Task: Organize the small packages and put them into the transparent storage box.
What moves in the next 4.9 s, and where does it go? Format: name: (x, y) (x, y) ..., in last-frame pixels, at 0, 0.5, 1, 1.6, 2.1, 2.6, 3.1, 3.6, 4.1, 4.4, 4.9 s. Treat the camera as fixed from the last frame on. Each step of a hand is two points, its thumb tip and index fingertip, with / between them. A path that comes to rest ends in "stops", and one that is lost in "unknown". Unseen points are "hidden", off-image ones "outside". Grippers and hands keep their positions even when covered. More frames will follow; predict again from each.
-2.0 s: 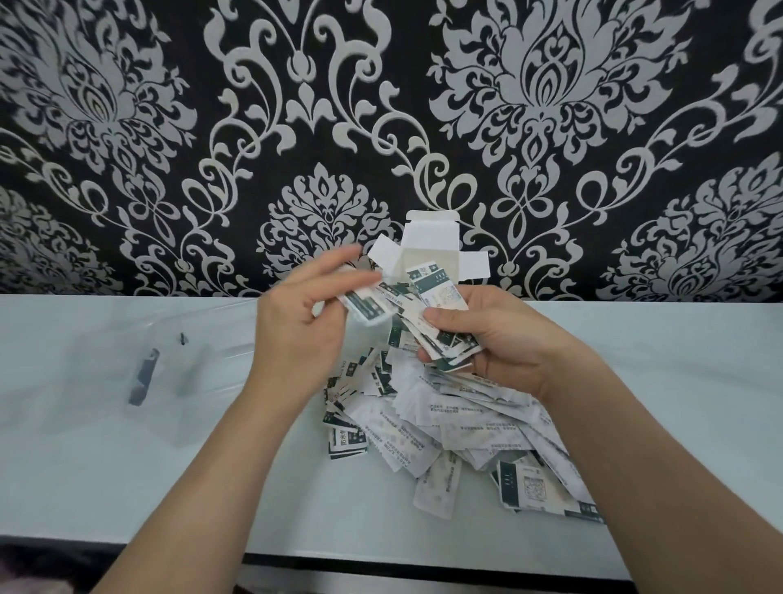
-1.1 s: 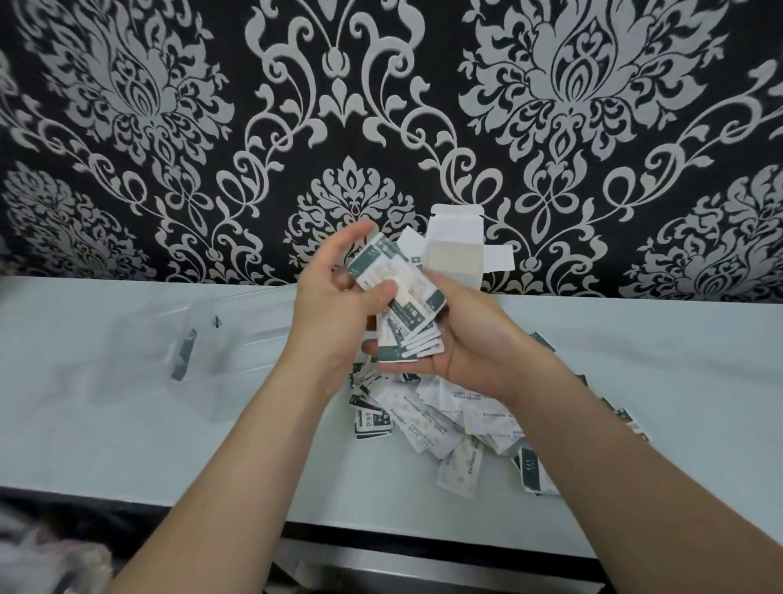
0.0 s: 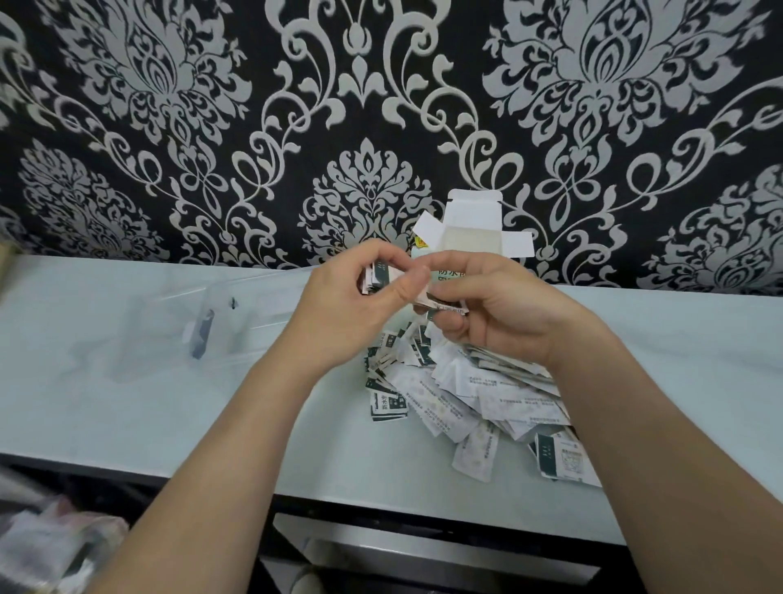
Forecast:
stack of green and white bandage packets: (410, 289) (394, 310) (404, 294) (391, 280) (391, 291) (389, 291) (378, 292) (265, 302) (238, 339) (241, 339) (250, 337)
left hand: (433, 268)/(419, 268) (384, 259)/(378, 295) (452, 359)/(411, 211) (427, 285)/(401, 208) (428, 336)/(412, 232) (427, 335)/(416, 243) (417, 341)/(409, 251) (201, 299)/(211, 283) (202, 310)/(206, 299) (203, 307)/(207, 295) (199, 294)/(216, 284)
right hand: (422, 292)/(401, 275) (384, 310)/(384, 313) (398, 288)/(390, 290) (400, 266)/(363, 274) (381, 276)/(368, 274) (381, 279)/(366, 272) (374, 299)/(371, 279) (263, 324)/(268, 305) (260, 328)/(251, 329) (266, 330)/(259, 323) (272, 310)/(266, 320)

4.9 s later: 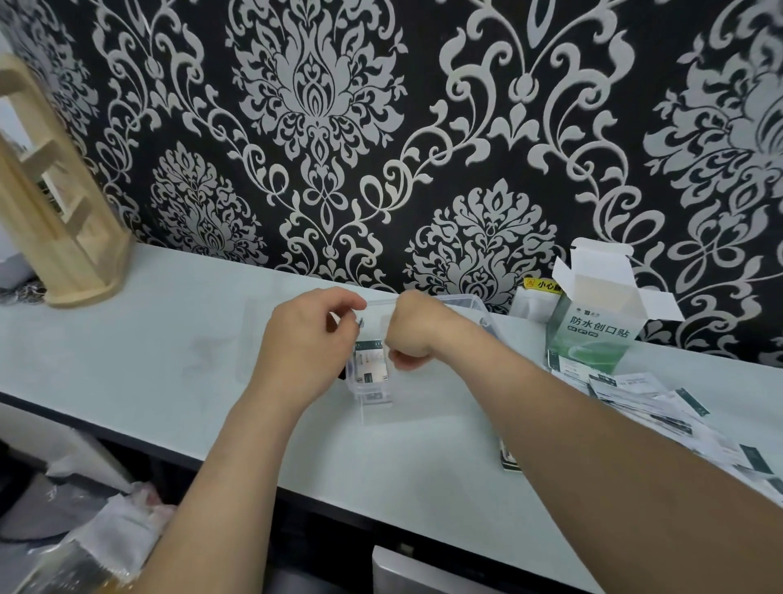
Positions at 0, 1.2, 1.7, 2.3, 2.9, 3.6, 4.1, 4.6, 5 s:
stack of green and white bandage packets: hidden (599, 387) (601, 332) (595, 335) (607, 344) (606, 339) (706, 340) (695, 397) (753, 356)
left hand: (348, 313)/(367, 306) (584, 381)/(580, 393) (586, 335)/(585, 356) (606, 352)/(612, 340) (585, 335)/(609, 351) (605, 341)/(625, 339) (638, 378)/(610, 405) (639, 433)/(628, 430) (592, 337)/(600, 344)
right hand: (399, 335)/(390, 345) (617, 420)/(585, 371) (626, 352)/(602, 338) (612, 353)/(601, 331) (636, 366)/(651, 365) (623, 318)/(592, 306) (695, 300)/(651, 306) (666, 438)/(649, 400) (697, 370)/(701, 368)

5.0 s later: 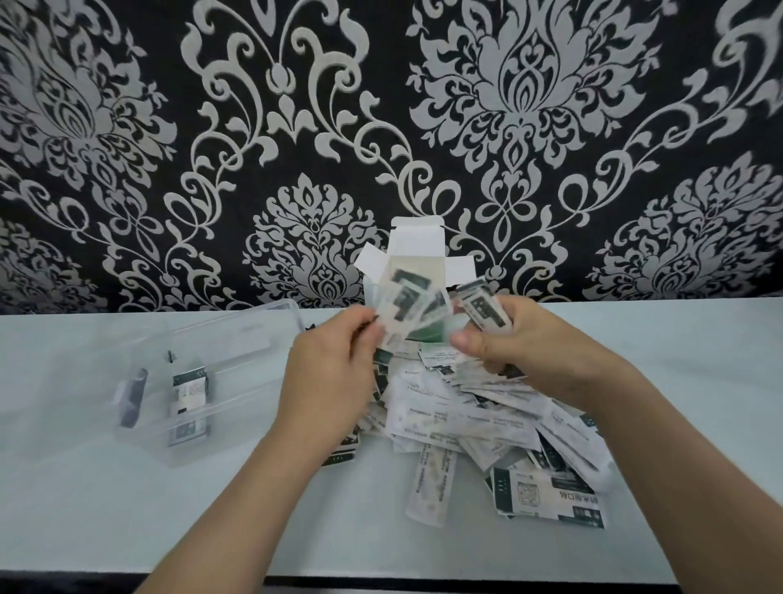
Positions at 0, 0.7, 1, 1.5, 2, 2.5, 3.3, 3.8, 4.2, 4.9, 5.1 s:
stack of green and white bandage packets: (480, 312) (430, 378) (425, 363) (384, 347) (364, 354) (358, 341) (376, 337) (368, 344) (317, 341) (186, 342) (221, 371)
left hand: (375, 321)/(386, 325) (465, 440)/(466, 300) (451, 414)/(434, 307) (362, 328)/(380, 300) (374, 351)/(391, 287) (349, 305)/(358, 304) (401, 389)/(394, 279) (369, 355)/(374, 286) (289, 329)/(297, 314) (156, 341)/(153, 310) (165, 371)/(196, 364)
right hand: (438, 336)/(445, 333) (388, 359)/(370, 354) (389, 360)/(378, 346) (383, 358)/(366, 335) (386, 373)/(342, 360) (363, 342)/(340, 364) (365, 320)/(331, 355) (384, 371)/(352, 379) (354, 355)/(306, 343) (179, 359)/(186, 343) (209, 377)/(225, 370)

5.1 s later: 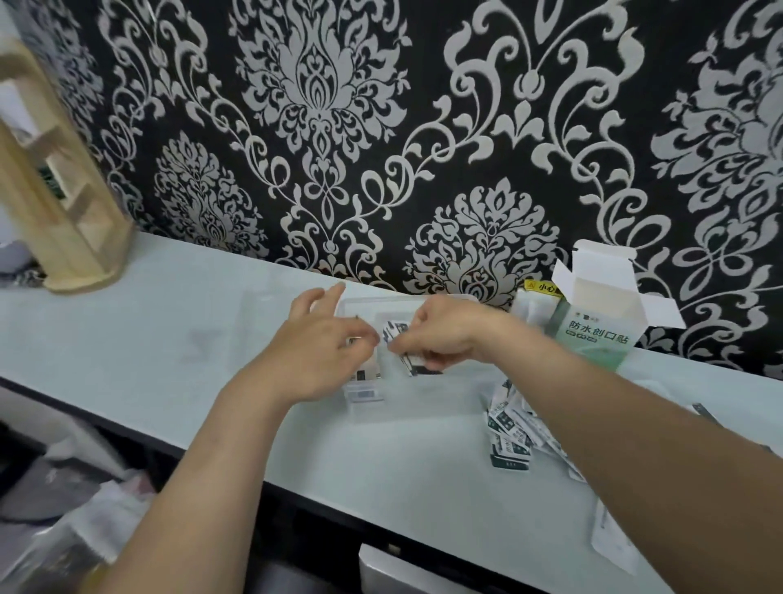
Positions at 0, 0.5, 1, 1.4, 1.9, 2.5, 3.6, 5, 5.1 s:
stack of green and white bandage packets: (409, 347) (393, 357) stops
stack of green and white bandage packets: hidden hidden hidden hidden (581, 420) (643, 382) (581, 302) (643, 361) (648, 358)
left hand: (369, 334)/(387, 334) (367, 341)/(371, 348) (376, 308)/(387, 300) (539, 395)/(547, 384) (562, 413)/(569, 385) (526, 400)/(529, 399) (562, 302)/(594, 310) (603, 327)/(606, 326) (580, 332)/(597, 332)
right hand: (394, 349)/(411, 347) (405, 341)/(395, 353) (428, 306)/(412, 311) (561, 356)/(555, 350) (588, 459)/(570, 399) (638, 372)/(607, 356) (604, 354)/(576, 345) (619, 320)/(582, 334) (644, 310)/(594, 332)

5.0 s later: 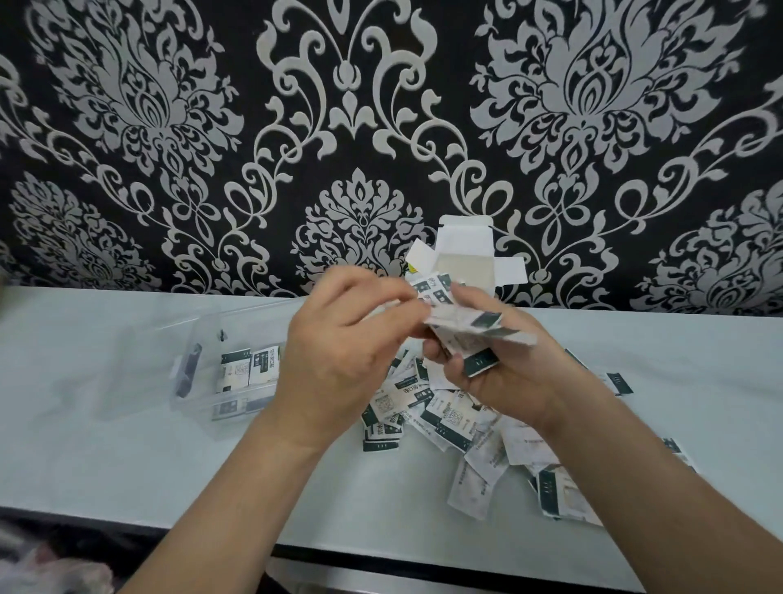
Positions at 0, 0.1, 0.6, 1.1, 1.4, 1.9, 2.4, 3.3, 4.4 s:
stack of green and white bandage packets: (459, 323) (463, 320) (502, 284) (460, 299) (457, 308) (437, 366) (432, 348) (419, 328) (288, 317)
left hand: (409, 299)/(415, 298) (400, 308)/(414, 305) (374, 285)/(383, 287) (437, 320)/(411, 308) (446, 328)/(425, 306) (452, 402)/(474, 295) (443, 361)/(457, 327) (427, 308)/(428, 288) (335, 366)/(324, 268)
right hand: (441, 289)/(413, 309) (447, 276)/(420, 304) (474, 286)/(479, 272) (434, 302)/(428, 283) (445, 273)/(409, 288) (413, 368)/(391, 363) (437, 375)/(435, 383) (407, 356)/(436, 351) (287, 310)/(279, 304)

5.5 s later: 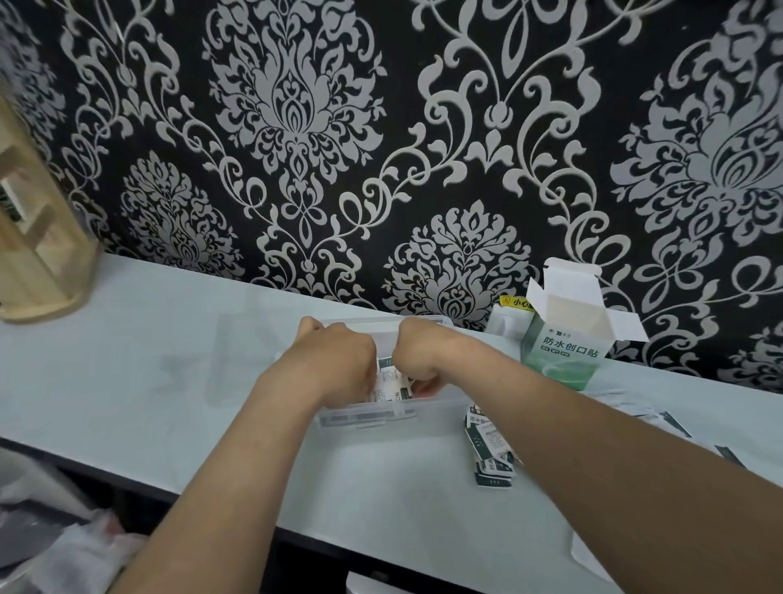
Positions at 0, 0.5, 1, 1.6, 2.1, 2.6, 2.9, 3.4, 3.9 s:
stack of green and white bandage packets: hidden hidden hidden (536, 377) (598, 379) (594, 428) (639, 377) (614, 377) (653, 410)
left hand: (358, 368)/(369, 384) (472, 346)/(493, 349) (512, 431)/(519, 405) (527, 400)/(525, 397) (525, 444)/(553, 430) (527, 444)/(546, 431) (551, 383)/(554, 368) (589, 497)/(541, 422) (594, 430)/(584, 412)
right hand: (414, 359)/(401, 370) (518, 327)/(496, 329) (546, 471)/(524, 404) (545, 419)/(527, 376) (594, 388)/(588, 404) (586, 490)/(569, 430) (611, 403)/(589, 395) (607, 378)/(599, 395) (634, 457)/(628, 405)

